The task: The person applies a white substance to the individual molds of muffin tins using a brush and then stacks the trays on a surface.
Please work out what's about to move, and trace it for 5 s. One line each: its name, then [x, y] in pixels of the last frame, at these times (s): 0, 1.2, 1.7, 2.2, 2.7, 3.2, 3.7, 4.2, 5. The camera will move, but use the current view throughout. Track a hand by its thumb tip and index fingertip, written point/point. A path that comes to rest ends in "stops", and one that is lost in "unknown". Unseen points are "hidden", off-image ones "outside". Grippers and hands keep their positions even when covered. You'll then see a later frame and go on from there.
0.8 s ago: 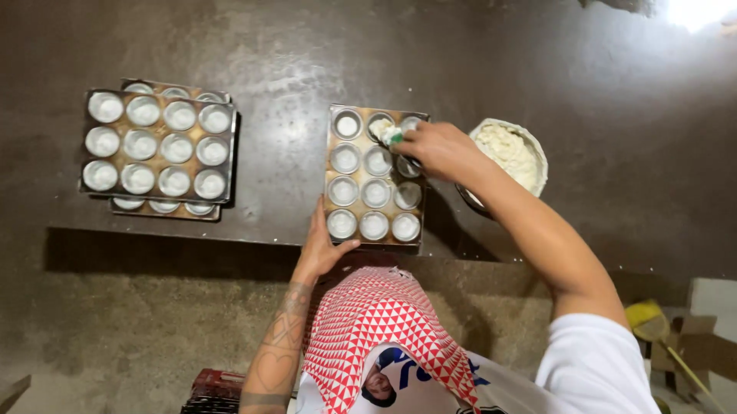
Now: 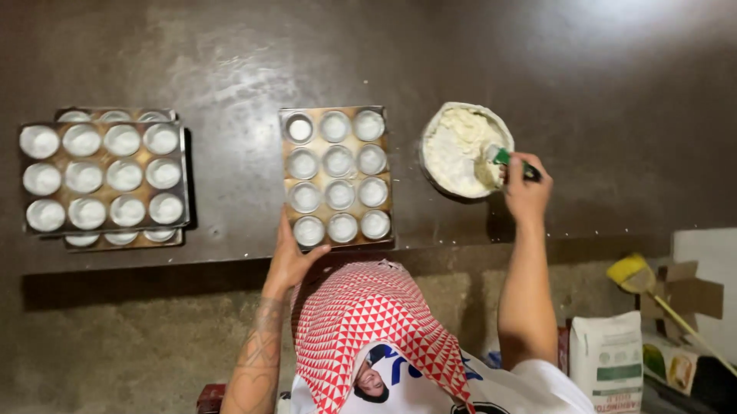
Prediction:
green-handled pastry brush: [508, 160] [371, 132] [383, 220] [418, 216] [432, 211] [421, 227] [482, 208] [501, 171] [415, 212]
twelve-cup metal muffin tin: [337, 177] [337, 177] [332, 197] [340, 196] [155, 183] [114, 169] stops
left hand: [330, 248]/[282, 203] [337, 251]/[288, 204] [315, 259]/[287, 243] [303, 239]/[300, 226] [124, 237]/[130, 230] [116, 231]/[109, 231] [348, 240]/[307, 197] [337, 238]/[285, 195] [336, 234]/[289, 193]
right hand: [514, 158]/[510, 158] [403, 141]/[384, 132] [409, 223]/[390, 215] [454, 226]/[429, 213] [463, 225]/[446, 207] [449, 236]/[433, 223] [493, 206]/[489, 205] [501, 172]/[501, 171] [444, 213]/[426, 210]

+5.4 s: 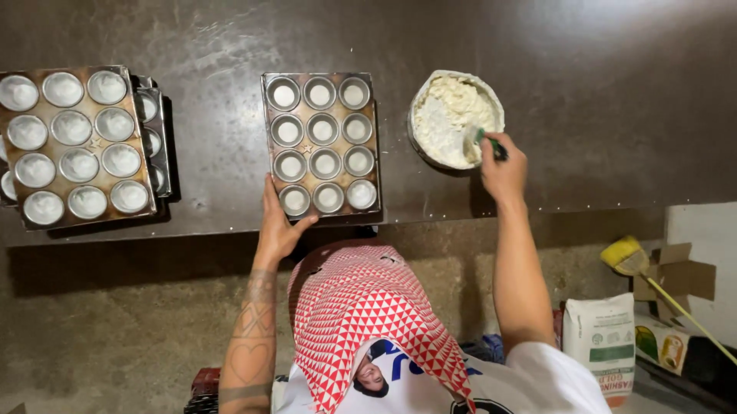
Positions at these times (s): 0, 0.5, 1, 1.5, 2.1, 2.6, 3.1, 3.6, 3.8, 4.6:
green-handled pastry brush: [486, 141] [382, 201] [359, 190] [493, 144] [339, 214] [329, 194] [486, 152] [398, 181] [367, 171] [487, 144]
left hand: [318, 217]/[264, 174] [316, 220]/[262, 176] [321, 219]/[271, 176] [314, 218]/[262, 173] [317, 225]/[268, 179] [319, 223]/[276, 179] [307, 223]/[249, 178] [318, 222]/[262, 177] stops
right hand: [486, 140]/[487, 136] [415, 227]/[390, 207] [376, 178]/[361, 184] [495, 140]/[497, 139] [379, 236]/[342, 223] [350, 179]/[333, 185] [487, 148]/[490, 147] [427, 214]/[400, 191] [380, 188]/[367, 179] [483, 138]/[487, 136]

